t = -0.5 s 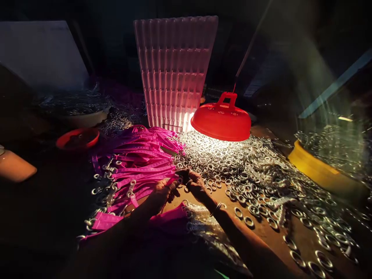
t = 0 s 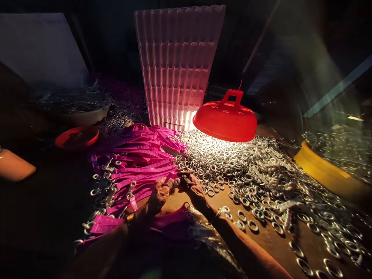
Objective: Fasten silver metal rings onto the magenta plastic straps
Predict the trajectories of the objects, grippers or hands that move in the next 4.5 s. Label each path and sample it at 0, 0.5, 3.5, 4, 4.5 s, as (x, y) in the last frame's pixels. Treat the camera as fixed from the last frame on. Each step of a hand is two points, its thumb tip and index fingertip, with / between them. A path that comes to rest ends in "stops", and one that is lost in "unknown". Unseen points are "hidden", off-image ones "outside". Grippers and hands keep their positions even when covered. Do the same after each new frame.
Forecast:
small metal pliers: (185, 178) (184, 188) (185, 192) (191, 229) (183, 222)
magenta strap with metal hook: hidden hidden (132, 195) (138, 229) (138, 223)
right hand: (185, 185)/(178, 179) (179, 187)/(179, 189) (180, 207)/(179, 195) (184, 256)/(182, 237) (182, 243)/(178, 238)

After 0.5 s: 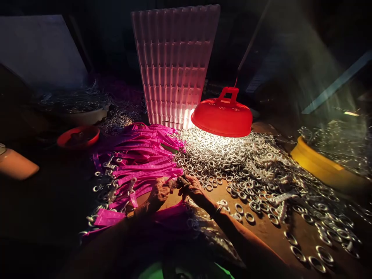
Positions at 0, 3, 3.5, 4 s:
small metal pliers: (183, 182) (183, 185) (189, 220) (182, 214)
magenta strap with metal hook: hidden (133, 188) (139, 219) (139, 215)
right hand: (177, 182)/(178, 184) (179, 199)/(178, 189) (182, 243)/(180, 227) (181, 232)/(177, 228)

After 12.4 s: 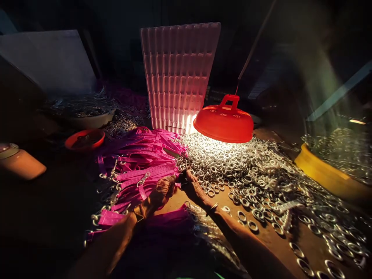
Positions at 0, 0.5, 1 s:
magenta strap with metal hook: hidden (139, 192) (140, 214)
right hand: (181, 181)/(183, 180) (175, 181)/(176, 182) unknown

